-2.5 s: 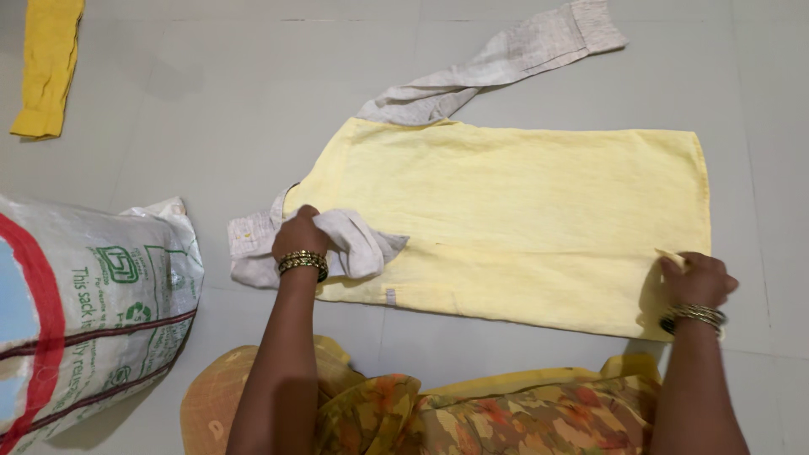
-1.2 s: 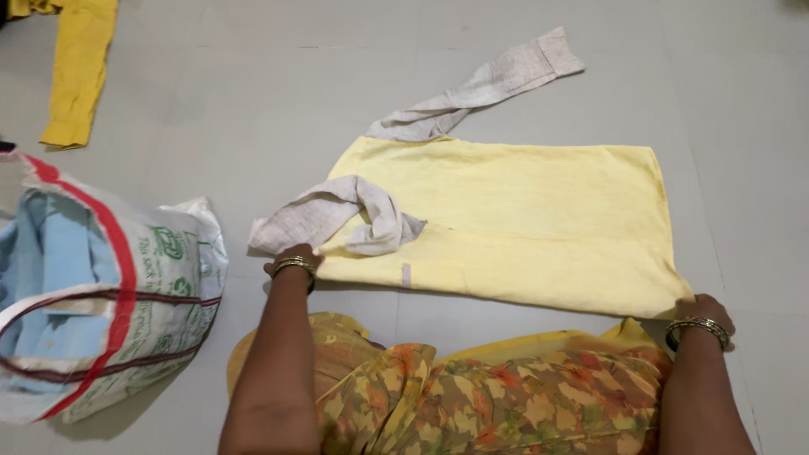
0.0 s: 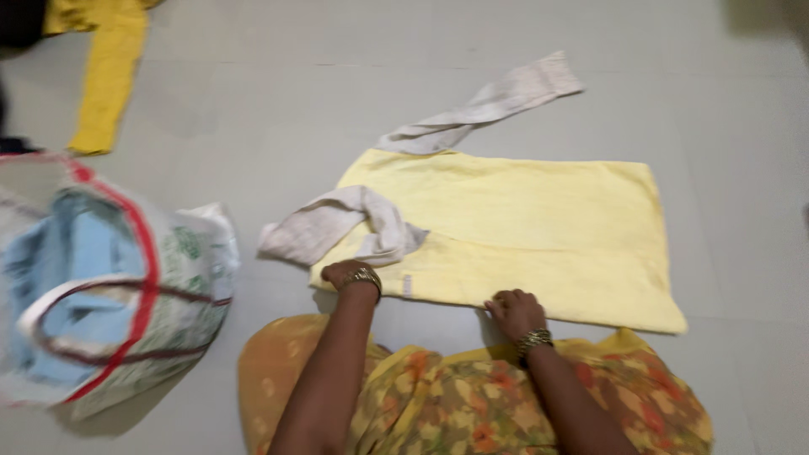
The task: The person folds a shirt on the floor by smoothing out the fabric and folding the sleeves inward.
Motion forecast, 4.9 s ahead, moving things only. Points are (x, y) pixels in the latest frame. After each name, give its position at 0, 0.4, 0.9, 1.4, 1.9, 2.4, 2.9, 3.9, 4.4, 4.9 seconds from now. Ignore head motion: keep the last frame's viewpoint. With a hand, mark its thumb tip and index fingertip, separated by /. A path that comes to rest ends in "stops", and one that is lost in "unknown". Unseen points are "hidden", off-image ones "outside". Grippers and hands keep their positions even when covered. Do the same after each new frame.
left hand: (369, 289)/(360, 280) (463, 292)/(456, 263) (447, 286)/(428, 256) (486, 278)/(482, 251) (479, 282)/(468, 250) (474, 294)/(467, 265) (476, 308)/(465, 272) (475, 277)/(451, 247) (468, 269)/(452, 239) (455, 283)/(442, 256)
right hand: (489, 304)/(497, 300) (465, 290)/(469, 267) (532, 291)/(559, 266) (485, 286)/(489, 261) (570, 261)/(598, 245) (536, 278)/(560, 256) (495, 304)/(508, 276) (527, 279)/(548, 261) (530, 262)/(548, 243) (609, 284)/(647, 285)

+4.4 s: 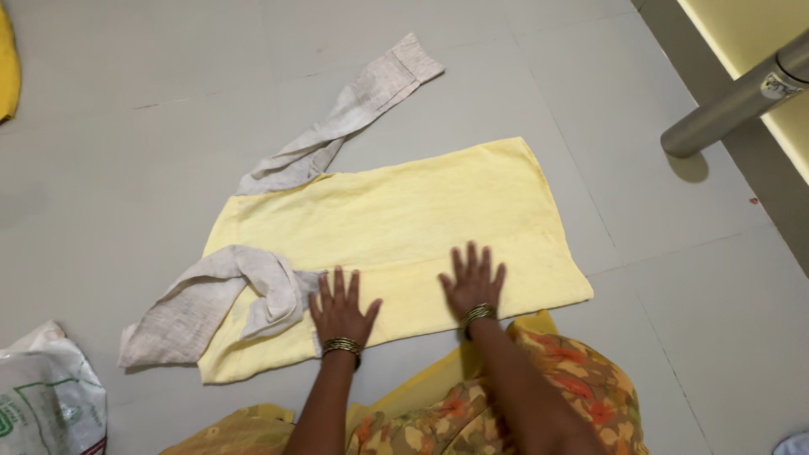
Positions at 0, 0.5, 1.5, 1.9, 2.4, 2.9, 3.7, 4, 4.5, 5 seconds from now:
yellow shirt with grey sleeves: (379, 253) (379, 253) (397, 270) (414, 258) (395, 257) (398, 264) stops
left hand: (380, 301)/(356, 272) (371, 319)/(351, 292) (245, 361)/(242, 350) (278, 346)/(265, 337) (238, 321)/(225, 307) (382, 341)/(373, 330) (363, 271)/(349, 259) (308, 227)/(312, 223) (336, 230)/(324, 208) (333, 221)/(315, 207)
right hand: (443, 275)/(457, 248) (524, 275)/(558, 267) (441, 352)/(446, 307) (457, 348)/(459, 300) (431, 354)/(435, 305) (428, 333)/(432, 316) (424, 271)/(432, 246) (423, 280)/(425, 254) (421, 277)/(424, 258) (453, 212)/(467, 191)

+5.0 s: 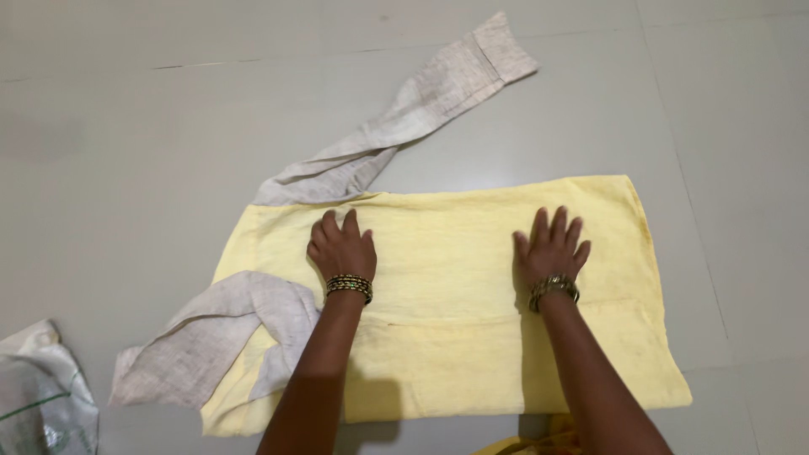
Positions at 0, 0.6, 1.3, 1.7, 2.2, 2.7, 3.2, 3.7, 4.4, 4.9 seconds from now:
left hand: (374, 232)/(356, 212) (433, 228)/(414, 198) (416, 212)/(397, 182) (467, 292)/(452, 256) (389, 323)/(366, 286) (450, 317)/(446, 287) (423, 292)/(401, 260) (450, 294)/(441, 261) (409, 226)/(386, 192) (292, 204)/(264, 195)
right hand: (516, 237)/(536, 213) (485, 226)/(500, 197) (596, 217)/(621, 194) (493, 294)/(508, 261) (525, 328)/(541, 295) (460, 319)/(456, 294) (471, 301)/(483, 269) (469, 294)/(473, 263) (525, 212)/(548, 184) (502, 265)/(518, 235)

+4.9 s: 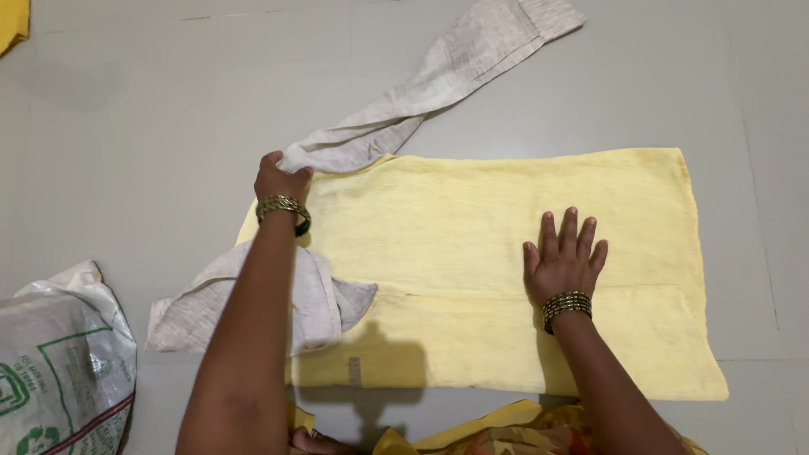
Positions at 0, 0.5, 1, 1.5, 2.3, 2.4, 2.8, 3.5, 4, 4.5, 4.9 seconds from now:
yellow shirt with grey sleeves: (468, 268) (455, 272) (487, 263) (487, 263) (487, 263) (487, 263) (506, 280) (496, 297) (465, 269) stops
left hand: (311, 166)/(282, 155) (299, 148)/(286, 143) (323, 206)/(293, 174) (446, 303)/(443, 270) (395, 347)/(377, 328) (364, 324)/(352, 313) (216, 319)/(180, 302) (230, 261)/(223, 249) (442, 344)/(453, 345) (426, 305)/(437, 298) (420, 292)/(419, 271)
right hand: (527, 244)/(548, 213) (524, 249)/(545, 219) (528, 248)/(549, 217) (453, 305)/(465, 269) (645, 355)/(676, 336) (643, 357)/(671, 338) (477, 403)/(487, 352) (466, 400)/(479, 345) (540, 295)/(515, 284) (473, 369)/(501, 307) (545, 308)/(538, 301)

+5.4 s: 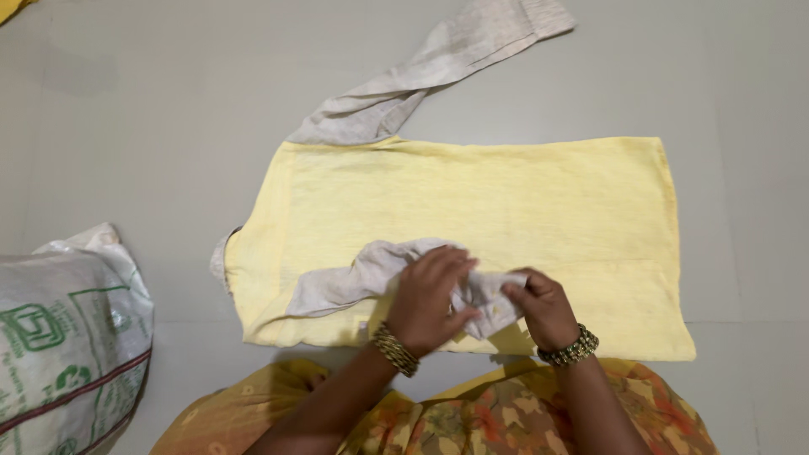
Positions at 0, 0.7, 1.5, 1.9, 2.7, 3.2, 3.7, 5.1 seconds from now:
yellow shirt with grey sleeves: (461, 243) (470, 247) (472, 263) (477, 263) (469, 237) (468, 243) (476, 243) (485, 254)
left hand: (475, 309)/(468, 270) (509, 353)/(514, 344) (370, 281)/(341, 265) (367, 268)/(364, 236) (321, 265)/(320, 249) (373, 246)/(379, 281) (345, 297)/(333, 301) (311, 276)/(301, 276)
right hand: (510, 287)/(504, 285) (533, 304)/(523, 307) (711, 35)/outside (778, 48)/outside (649, 275)/(652, 283) (656, 276)/(656, 272) (643, 296)/(650, 286) (526, 319)/(542, 285)

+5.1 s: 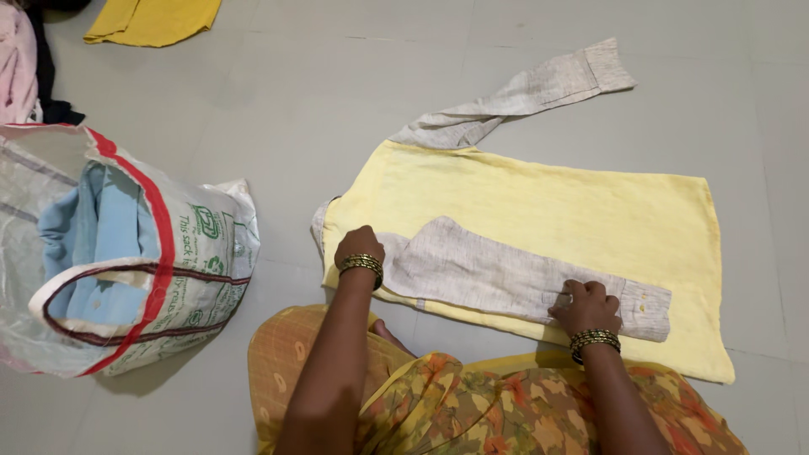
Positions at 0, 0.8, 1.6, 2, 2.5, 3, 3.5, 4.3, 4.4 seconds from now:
left hand: (379, 241)/(370, 242) (355, 236)/(346, 232) (365, 254)/(362, 252) (485, 267)/(483, 243) (423, 250)/(400, 228) (498, 251)/(482, 226) (471, 225)/(461, 202) (518, 203)/(518, 181) (522, 199)/(524, 177)
right hand: (551, 311)/(567, 286) (550, 312)/(568, 287) (548, 311)/(564, 284) (496, 280)/(507, 255) (564, 287)/(595, 275) (507, 260)/(520, 238) (556, 230)/(573, 214) (530, 203)/(540, 181) (524, 201)/(532, 179)

